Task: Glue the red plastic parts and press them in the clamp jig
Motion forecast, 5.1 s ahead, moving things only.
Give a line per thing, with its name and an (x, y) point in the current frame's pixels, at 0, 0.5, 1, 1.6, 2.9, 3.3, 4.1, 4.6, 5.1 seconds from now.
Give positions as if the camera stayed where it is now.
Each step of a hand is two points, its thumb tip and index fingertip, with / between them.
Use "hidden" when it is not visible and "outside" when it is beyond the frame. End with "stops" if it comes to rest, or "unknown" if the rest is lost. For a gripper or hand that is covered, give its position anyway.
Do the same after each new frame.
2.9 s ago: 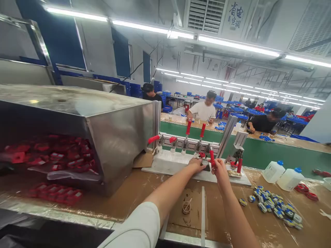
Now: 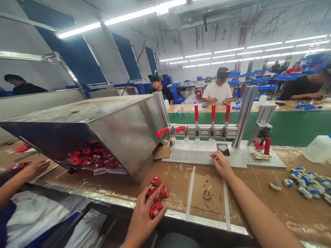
handful of red plastic car shells: (157, 196) (172, 170) (166, 171) stops
red plastic car shell: hidden hidden (199, 163) (209, 166) stops
thin glue applicator stick: (208, 191) (208, 190) (208, 189) (215, 168) (209, 185) (211, 180) (215, 165) stops
left hand: (161, 204)/(159, 187) (179, 177)/(177, 166) (202, 167)/(201, 156) (214, 173)/(212, 160) stops
right hand: (212, 158)/(209, 158) (208, 182)/(218, 185) (207, 188)/(215, 189) (218, 164)/(226, 171) (211, 179)/(221, 181) (212, 173)/(222, 178) (218, 161)/(225, 169) stops

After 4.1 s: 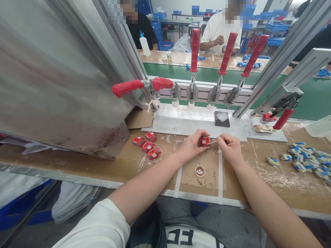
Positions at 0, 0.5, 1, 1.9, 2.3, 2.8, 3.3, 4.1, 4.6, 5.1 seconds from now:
red plastic car shell: (205, 141) (205, 141) (206, 142) (206, 136) (200, 139) (201, 138) (198, 144) (207, 146) (233, 128) (223, 113)
thin glue applicator stick: (213, 141) (212, 139) (213, 139) (201, 169) stops
small blue and white plastic insert: hidden hidden hidden (277, 159) (252, 150) (214, 133) (206, 142) hidden hidden hidden
left hand: (208, 149)/(209, 136) (207, 148)/(208, 136) (208, 149)/(208, 137) (210, 143)/(205, 128) (210, 145)/(202, 133) (209, 145)/(205, 131) (207, 152)/(208, 128) (210, 146)/(209, 130) (226, 133)/(230, 125) (221, 116)/(222, 110)
right hand: (218, 138)/(225, 147) (217, 138)/(225, 148) (218, 137)/(224, 147) (267, 154)/(265, 152) (251, 152)/(248, 142) (216, 136)/(213, 129) (213, 147)/(204, 139) (205, 145)/(204, 134) (234, 124)/(226, 122) (227, 110)/(222, 116)

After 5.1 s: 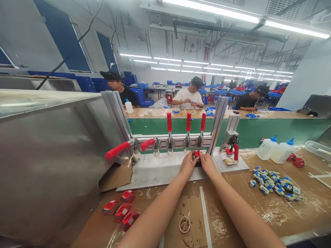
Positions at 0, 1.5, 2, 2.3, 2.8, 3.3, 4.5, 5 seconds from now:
red plastic car shell: hidden hidden hidden hidden (137, 217) (184, 183) (191, 185) (190, 184)
thin glue applicator stick: (186, 220) (186, 220) (186, 220) (186, 220) (190, 222) (187, 220) (196, 178) (193, 193)
red-handled toggle clamp lever: (203, 122) (206, 155) (204, 154) (201, 155) stops
left hand: (198, 157)/(198, 152) (199, 155)/(198, 152) (198, 155)/(198, 152) (197, 158)/(197, 153) (136, 226)/(136, 220) (187, 190)/(186, 181) (195, 192)/(194, 182) (194, 190)/(194, 181)
right hand: (201, 152)/(199, 157) (203, 160)/(204, 154) (202, 159)/(200, 162) (200, 160)/(200, 161) (187, 211)/(199, 211) (188, 216)/(196, 217) (198, 174)/(205, 179) (195, 186)/(205, 190)

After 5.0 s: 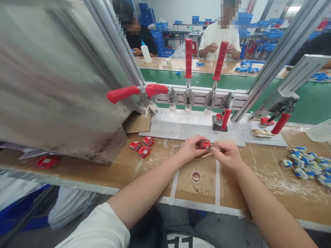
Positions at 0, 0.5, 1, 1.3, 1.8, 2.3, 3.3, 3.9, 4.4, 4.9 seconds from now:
red plastic car shell: (205, 145) (205, 144) (205, 145) (205, 146) (205, 144) (205, 142) (206, 140) (204, 145) (241, 144) (274, 148)
thin glue applicator stick: (207, 155) (200, 172) (211, 142) (210, 143) (212, 142) (206, 158) (197, 173) stops
small blue and white plastic insert: hidden hidden hidden hidden hidden hidden (258, 153) (210, 145) hidden hidden
left hand: (208, 151)/(210, 143) (208, 151)/(211, 143) (208, 152)/(211, 143) (208, 152)/(211, 143) (207, 149)/(210, 142) (208, 149)/(208, 138) (203, 137)/(209, 132) (207, 142)/(212, 139) (235, 147)/(233, 132) (267, 152)/(269, 141)
right hand: (212, 149)/(223, 156) (204, 166)/(214, 168) (215, 137)/(221, 146) (214, 138)/(220, 147) (217, 140)/(224, 146) (209, 152)/(220, 159) (257, 157)/(256, 148) (211, 150)/(206, 141) (237, 144)/(235, 133) (279, 145)/(266, 140)

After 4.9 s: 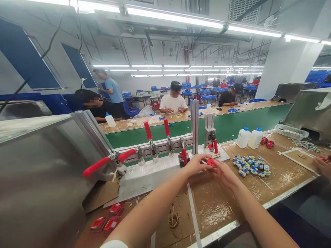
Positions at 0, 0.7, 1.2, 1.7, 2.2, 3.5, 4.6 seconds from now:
red plastic car shell: (211, 163) (210, 146) stops
red plastic car shell: hidden hidden hidden hidden hidden (171, 184) (174, 191)
thin glue applicator stick: (173, 214) hidden hidden hidden hidden (175, 217) (178, 183)
red-handled single press lever: (216, 146) (220, 125) (220, 138) (221, 141) (217, 145) stops
left hand: (212, 168)/(213, 160) (210, 151)/(209, 146) (213, 149)/(211, 145) (213, 148)/(211, 144) (213, 151)/(211, 145) (176, 190)/(174, 182) (178, 196)/(177, 188)
right hand: (215, 160)/(211, 160) (220, 125)/(220, 122) (221, 139)/(221, 138) (220, 144)/(219, 148) (215, 150)/(216, 153) (176, 215)/(185, 212) (180, 179)/(188, 183)

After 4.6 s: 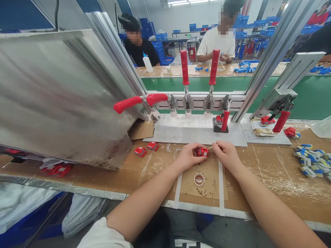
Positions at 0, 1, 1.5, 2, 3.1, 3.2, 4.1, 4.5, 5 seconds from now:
red plastic car shell: (202, 152) (203, 151) (203, 151) (201, 151) (203, 140) (202, 140) (199, 138) (203, 141) (204, 144)
thin glue applicator stick: (209, 148) (207, 157) (206, 148) (209, 150) (200, 177) stops
small blue and white plastic insert: hidden hidden hidden hidden hidden (310, 171) (215, 139) (209, 145) (209, 147)
left hand: (206, 159)/(206, 150) (206, 158)/(207, 150) (206, 158)/(207, 150) (206, 157)/(207, 150) (203, 143)/(203, 134) (203, 143)/(202, 133) (197, 142)/(201, 133) (204, 146)/(204, 136) (204, 150)/(204, 140)
right hand: (213, 144)/(222, 153) (209, 153)/(220, 162) (209, 144)/(217, 154) (212, 146)/(220, 154) (284, 159)/(285, 157) (305, 169)/(311, 167) (213, 143)/(215, 138) (211, 149)/(205, 140) (210, 151)/(203, 142)

